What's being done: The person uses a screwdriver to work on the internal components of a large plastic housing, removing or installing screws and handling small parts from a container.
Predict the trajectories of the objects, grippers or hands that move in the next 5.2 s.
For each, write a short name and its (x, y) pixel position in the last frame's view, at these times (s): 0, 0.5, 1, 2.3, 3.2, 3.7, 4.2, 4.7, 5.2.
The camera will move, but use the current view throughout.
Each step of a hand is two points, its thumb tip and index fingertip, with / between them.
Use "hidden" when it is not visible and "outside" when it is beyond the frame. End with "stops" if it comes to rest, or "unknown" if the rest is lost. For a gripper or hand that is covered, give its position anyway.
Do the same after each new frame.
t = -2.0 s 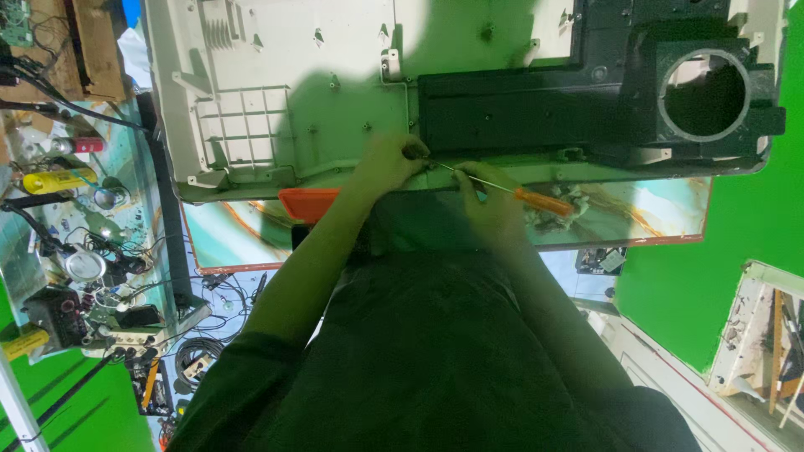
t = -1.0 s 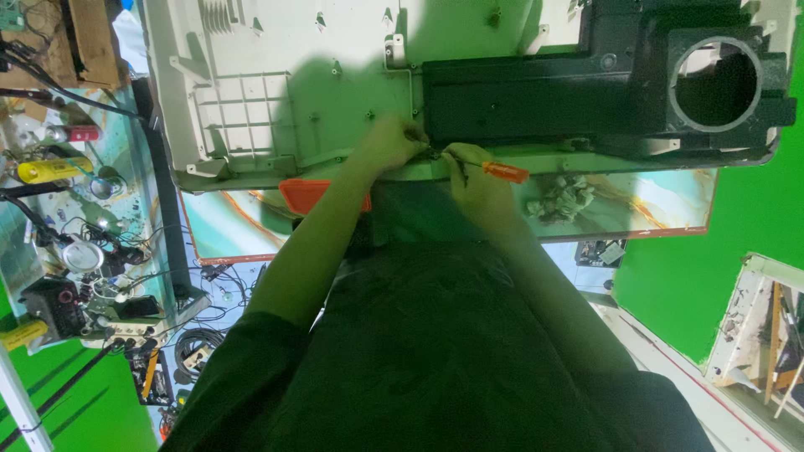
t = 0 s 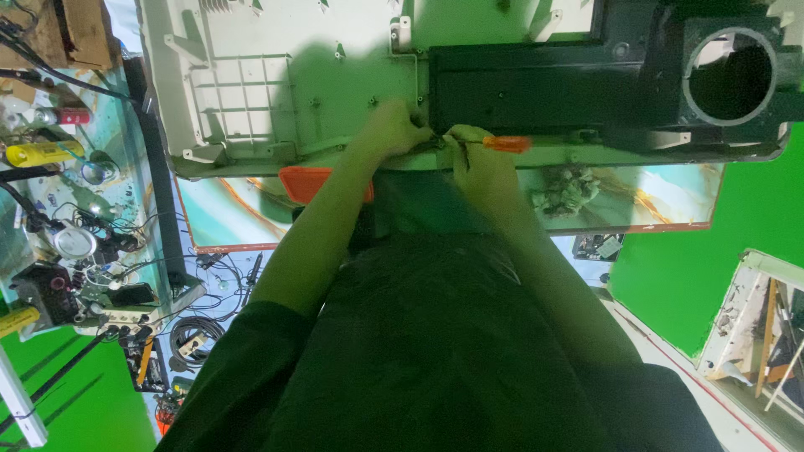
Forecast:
orange-handled screwdriver: (487, 143) (490, 131) (482, 127) (484, 130) (476, 126) (468, 117) (464, 110) (461, 100) (454, 105)
left hand: (427, 135)/(420, 132) (431, 132)/(426, 125) (430, 129)/(424, 126) (431, 131)/(426, 123) (420, 103)/(428, 94) (474, 133)/(486, 103) (467, 125)/(478, 100) (457, 116)/(459, 111) (447, 122)/(458, 114)
right hand: (449, 144)/(450, 138) (451, 135)/(450, 128) (449, 136)/(450, 137) (450, 138)/(450, 137) (446, 137)/(445, 131) (447, 142)/(451, 142) (488, 126)/(474, 79) (465, 113)/(462, 82) (466, 118)/(455, 87)

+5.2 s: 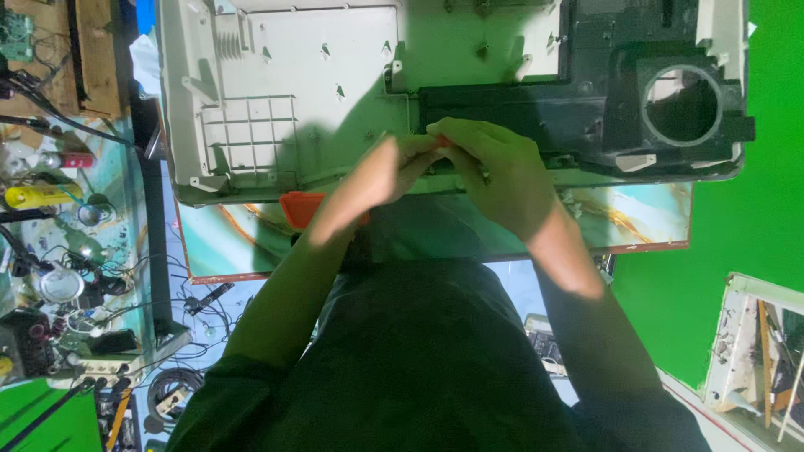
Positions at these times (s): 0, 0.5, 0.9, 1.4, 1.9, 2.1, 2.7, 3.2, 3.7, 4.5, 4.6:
right hand: (451, 152)/(442, 126) (451, 150)/(438, 123) (439, 152)/(443, 125) (454, 155)/(443, 132) (442, 149)/(445, 132) (446, 145)/(452, 125) (454, 160)/(449, 136) (445, 158)/(443, 145) (424, 154)/(442, 137) (442, 157)/(445, 138) (448, 161)/(443, 138)

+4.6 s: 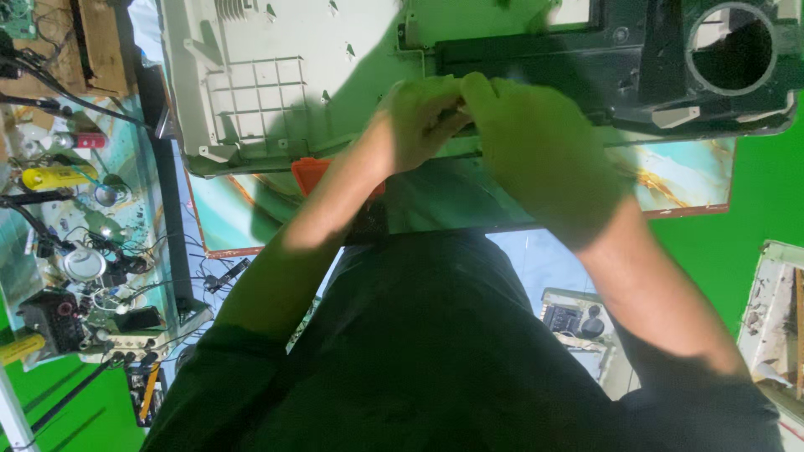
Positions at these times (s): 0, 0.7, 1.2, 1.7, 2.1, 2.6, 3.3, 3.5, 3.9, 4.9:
orange-handled screwdriver: (457, 107) (465, 111) (470, 114) (449, 114) (458, 102) (456, 104) hidden hidden hidden (503, 81)
left hand: (468, 116)/(467, 111) (467, 116)/(474, 116) (477, 120)/(487, 108) (468, 115)/(472, 119) (472, 115)/(484, 105) (473, 107)/(485, 90) (469, 100)/(480, 91) (472, 100)/(481, 86) (476, 101)/(487, 95) (488, 105)/(491, 95)
right hand: (481, 128)/(477, 101) (465, 104)/(485, 109) (493, 112)/(492, 97) (469, 108)/(480, 101) (482, 118)/(476, 96) (487, 109)/(484, 91) (470, 88)/(496, 94) (475, 87)/(498, 93) (477, 81)/(505, 85) (494, 75)/(509, 81)

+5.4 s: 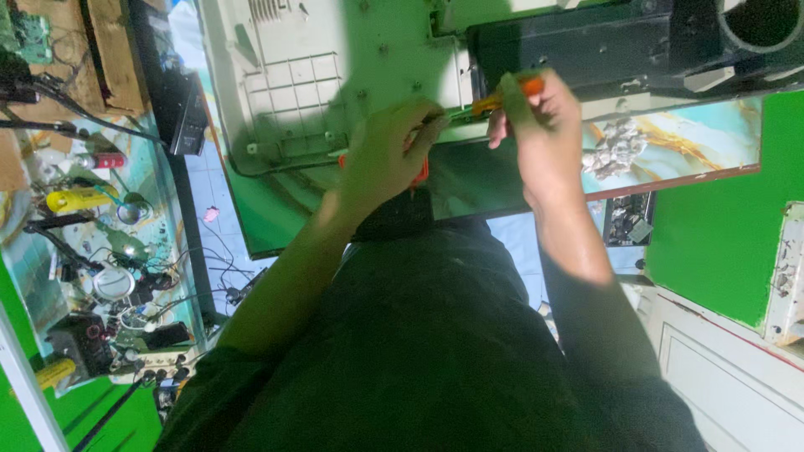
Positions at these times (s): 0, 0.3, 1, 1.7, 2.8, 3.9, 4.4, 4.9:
orange-handled screwdriver: (492, 100) (456, 167) (443, 221) (395, 218) (376, 189) (409, 153) (426, 162) (504, 143)
left hand: (444, 124)/(441, 119) (429, 178)/(422, 172) (409, 231)/(408, 221) (380, 224)/(374, 221) (371, 208)/(361, 215) (404, 185)/(406, 179) (414, 192)/(411, 188) (398, 187)/(395, 180)
right hand: (505, 85)/(506, 96) (486, 156)/(480, 161) (467, 208)/(463, 203) (442, 202)/(442, 197) (411, 189)/(412, 191) (413, 189)/(410, 183) (417, 167)/(412, 167) (507, 139)/(495, 148)

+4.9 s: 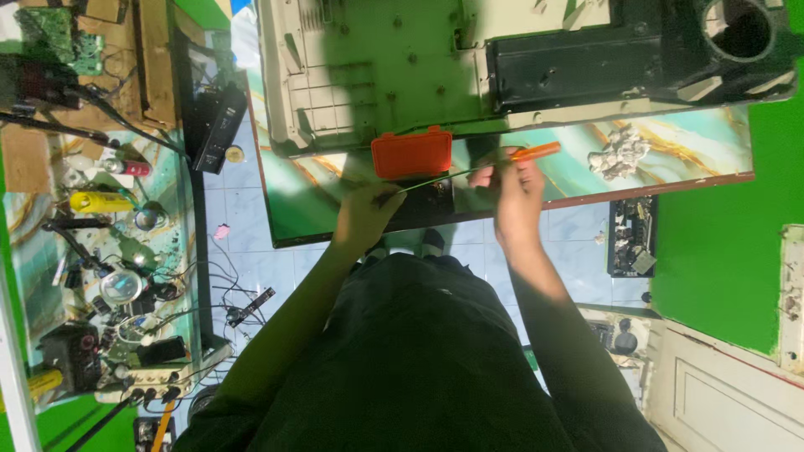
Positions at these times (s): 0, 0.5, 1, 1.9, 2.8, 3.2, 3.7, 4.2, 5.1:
orange-handled screwdriver: (502, 158) (542, 158) (560, 166) (586, 140) (575, 107) (559, 108) stops
left hand: (401, 197)/(398, 190) (405, 162)/(402, 154) (428, 138)/(427, 130) (461, 111)/(459, 101) (465, 107)/(468, 100) (469, 106)/(467, 101) (470, 110)/(469, 104) (471, 107)/(470, 101) (471, 103)/(471, 96)
right hand: (506, 154)/(494, 163) (548, 153)/(542, 151) (563, 170)/(558, 163) (592, 140)/(590, 124) (566, 110)/(569, 92) (551, 112)/(554, 96) (547, 114)/(550, 99) (550, 110)/(551, 97) (545, 108)/(548, 94)

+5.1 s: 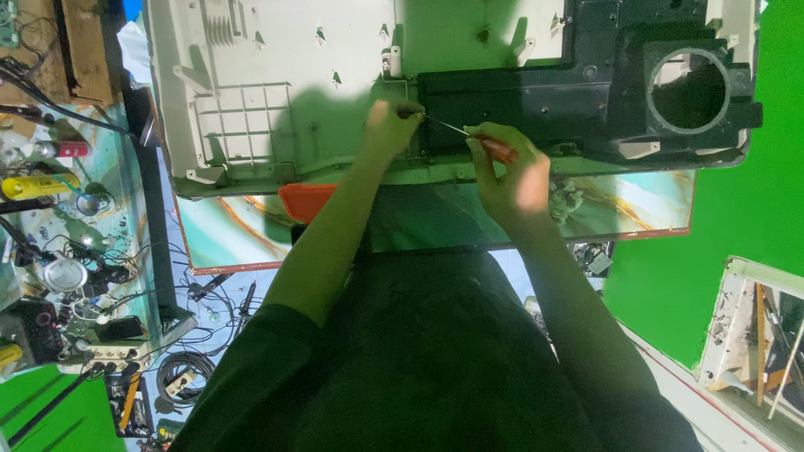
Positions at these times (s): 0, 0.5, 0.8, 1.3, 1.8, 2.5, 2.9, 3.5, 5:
orange-handled screwdriver: (482, 141) (465, 127) (459, 118) (449, 109) (441, 103) (445, 86) (434, 84) (446, 69) (431, 91)
left hand: (421, 115)/(422, 106) (421, 115)/(422, 107) (417, 113)/(421, 106) (399, 109)/(406, 104) (402, 98)/(414, 89) (428, 107)/(437, 92) (438, 99)/(437, 92) (435, 99)/(434, 91) (416, 113)/(416, 112)
right hand: (474, 142)/(477, 128) (451, 129)/(459, 115) (442, 121)/(448, 106) (434, 115)/(442, 99) (427, 109)/(436, 94) (426, 94)/(443, 49) (443, 83)/(433, 62) (431, 73)/(446, 55) (415, 102)/(431, 91)

